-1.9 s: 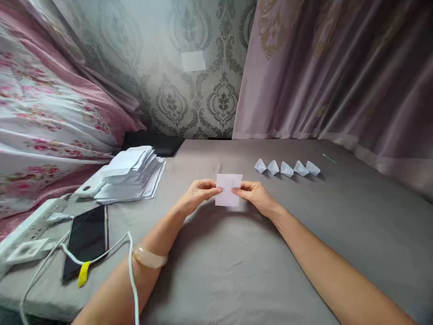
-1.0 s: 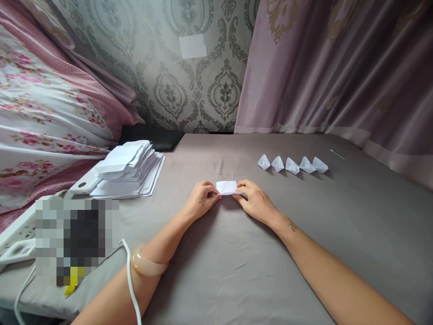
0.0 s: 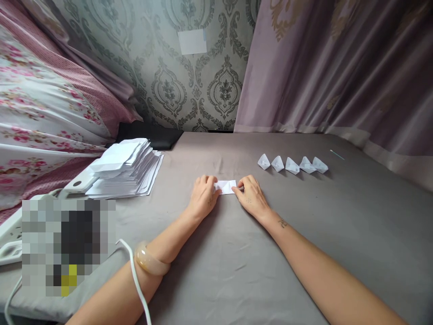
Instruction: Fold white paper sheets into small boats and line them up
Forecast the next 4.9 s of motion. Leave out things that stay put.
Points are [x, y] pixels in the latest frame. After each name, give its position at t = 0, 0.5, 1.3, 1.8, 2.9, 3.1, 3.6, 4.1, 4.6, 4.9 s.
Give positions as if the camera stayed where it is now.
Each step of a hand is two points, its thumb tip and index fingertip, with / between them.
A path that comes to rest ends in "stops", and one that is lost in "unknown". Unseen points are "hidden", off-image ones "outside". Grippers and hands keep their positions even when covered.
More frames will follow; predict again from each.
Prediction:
small white paper sheet: [225, 187] [225, 187] [226, 187] [223, 177] [226, 189] [225, 194] [225, 195] [226, 192] stops
left hand: [219, 189]/[219, 185] [218, 208]/[224, 194] [218, 194]/[213, 189] [218, 180]/[214, 184] [224, 189]/[217, 188] [215, 190]/[212, 187] [212, 203]/[222, 203] [222, 203]/[223, 197] [219, 199]/[220, 201] [219, 196]/[219, 199]
right hand: [235, 187]/[237, 188] [227, 204]/[221, 194] [236, 196]/[236, 195] [241, 186]/[245, 178] [235, 187]/[232, 183] [234, 191]/[228, 189] [237, 194]/[228, 193] [245, 202]/[229, 188] [235, 196]/[234, 200] [235, 194]/[237, 199]

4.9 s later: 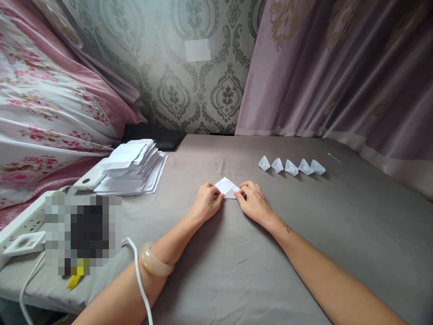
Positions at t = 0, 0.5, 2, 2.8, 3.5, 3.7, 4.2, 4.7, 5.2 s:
left hand: [222, 195]/[221, 198] [222, 195]/[221, 195] [211, 192]/[216, 189] [220, 191]/[225, 194] [221, 190]/[222, 191] [222, 191]/[221, 190] [221, 189]/[224, 192] [224, 198]/[224, 206] [221, 195]/[220, 186]
right hand: [237, 193]/[239, 198] [236, 193]/[239, 197] [228, 198]/[225, 194] [238, 201]/[227, 201] [242, 203]/[231, 203] [241, 204]/[226, 202] [233, 208]/[224, 204] [235, 190]/[231, 187] [231, 191]/[229, 192]

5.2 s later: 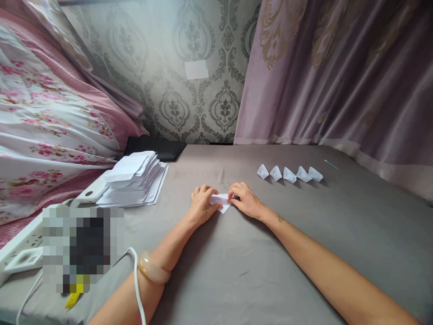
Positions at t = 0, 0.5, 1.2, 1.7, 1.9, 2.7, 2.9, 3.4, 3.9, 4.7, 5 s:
left hand: [221, 205]/[220, 195] [215, 200]/[218, 202] [214, 204]/[211, 210] [219, 202]/[213, 205] [217, 200]/[212, 194] [218, 195]/[218, 196] [217, 194]/[216, 196] [216, 202]/[215, 206] [215, 200]/[210, 204] [212, 200]/[218, 194] [217, 206]/[222, 207]
right hand: [231, 200]/[229, 201] [231, 199]/[226, 202] [234, 204]/[226, 200] [230, 203]/[231, 209] [234, 199]/[237, 209] [234, 195]/[231, 183] [236, 192]/[232, 191] [236, 202]/[234, 205] [236, 198]/[240, 205] [236, 199]/[232, 195] [229, 206]/[223, 204]

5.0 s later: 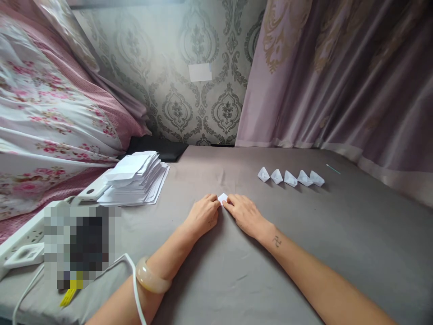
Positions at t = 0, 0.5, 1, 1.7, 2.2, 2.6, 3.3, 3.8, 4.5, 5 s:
small white paper sheet: [223, 199] [226, 199] [226, 188] [223, 196] [222, 195] [222, 193] [222, 191] [218, 193] [226, 199] [226, 201]
left hand: [216, 208]/[221, 209] [223, 204]/[223, 206] [219, 191]/[220, 195] [220, 188]/[224, 189] [218, 188]/[223, 189] [219, 188]/[224, 188] [221, 190]/[227, 189] [218, 190]/[217, 196] [225, 193]/[225, 190] [225, 193]/[226, 189]
right hand: [229, 208]/[223, 206] [241, 209]/[235, 209] [242, 190]/[236, 185] [224, 193]/[226, 188] [228, 195]/[221, 188] [228, 196]/[219, 185] [226, 192]/[224, 193] [223, 200]/[219, 200] [229, 190]/[225, 189] [228, 190]/[224, 191]

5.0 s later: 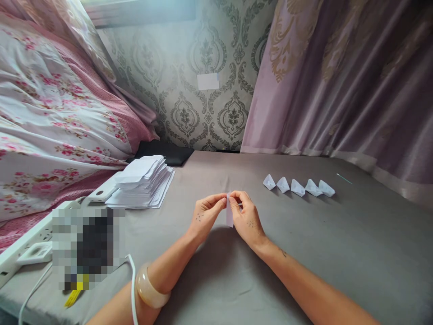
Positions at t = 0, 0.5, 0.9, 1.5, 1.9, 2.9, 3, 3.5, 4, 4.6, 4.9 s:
small white paper sheet: [229, 209] [227, 211] [222, 209] [226, 211] [225, 213] [223, 219] [223, 220] [226, 222] [228, 220] [231, 218] [228, 220]
left hand: [229, 200]/[230, 197] [227, 199]/[229, 198] [222, 196]/[224, 197] [224, 198]/[224, 199] [223, 198]/[223, 200] [226, 199]/[223, 202] [226, 200]/[224, 204] [230, 203]/[227, 208] [226, 200]/[226, 206] [225, 206]/[227, 203] [226, 200]/[223, 207]
right hand: [232, 197]/[228, 198] [230, 199]/[224, 201] [225, 202]/[223, 207] [225, 200]/[224, 197] [224, 203]/[221, 196] [224, 202]/[222, 207] [223, 203]/[222, 208] [225, 209]/[227, 212] [228, 208]/[230, 212] [229, 204]/[232, 208] [226, 208]/[230, 212]

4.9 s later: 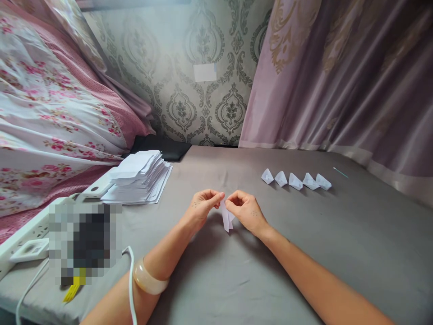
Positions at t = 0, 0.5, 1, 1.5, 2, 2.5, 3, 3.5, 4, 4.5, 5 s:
small white paper sheet: [227, 214] [232, 212] [240, 211] [226, 193] [224, 196] [224, 194] [224, 191] [218, 197] [221, 195] [223, 192] [226, 192]
left hand: [225, 194]/[221, 201] [223, 193]/[227, 195] [235, 211]/[241, 207] [226, 196]/[226, 198] [222, 191]/[225, 192] [223, 192]/[226, 190] [224, 191]/[226, 189] [217, 192]/[220, 197] [218, 192]/[220, 196] [219, 188]/[223, 193] [225, 193]/[226, 191]
right hand: [225, 202]/[229, 206] [229, 198]/[228, 202] [233, 198]/[237, 200] [233, 189]/[236, 189] [231, 196]/[225, 195] [230, 197]/[222, 187] [230, 195]/[224, 192] [231, 200]/[217, 198] [234, 200]/[220, 198] [229, 197]/[225, 199] [230, 193]/[228, 191]

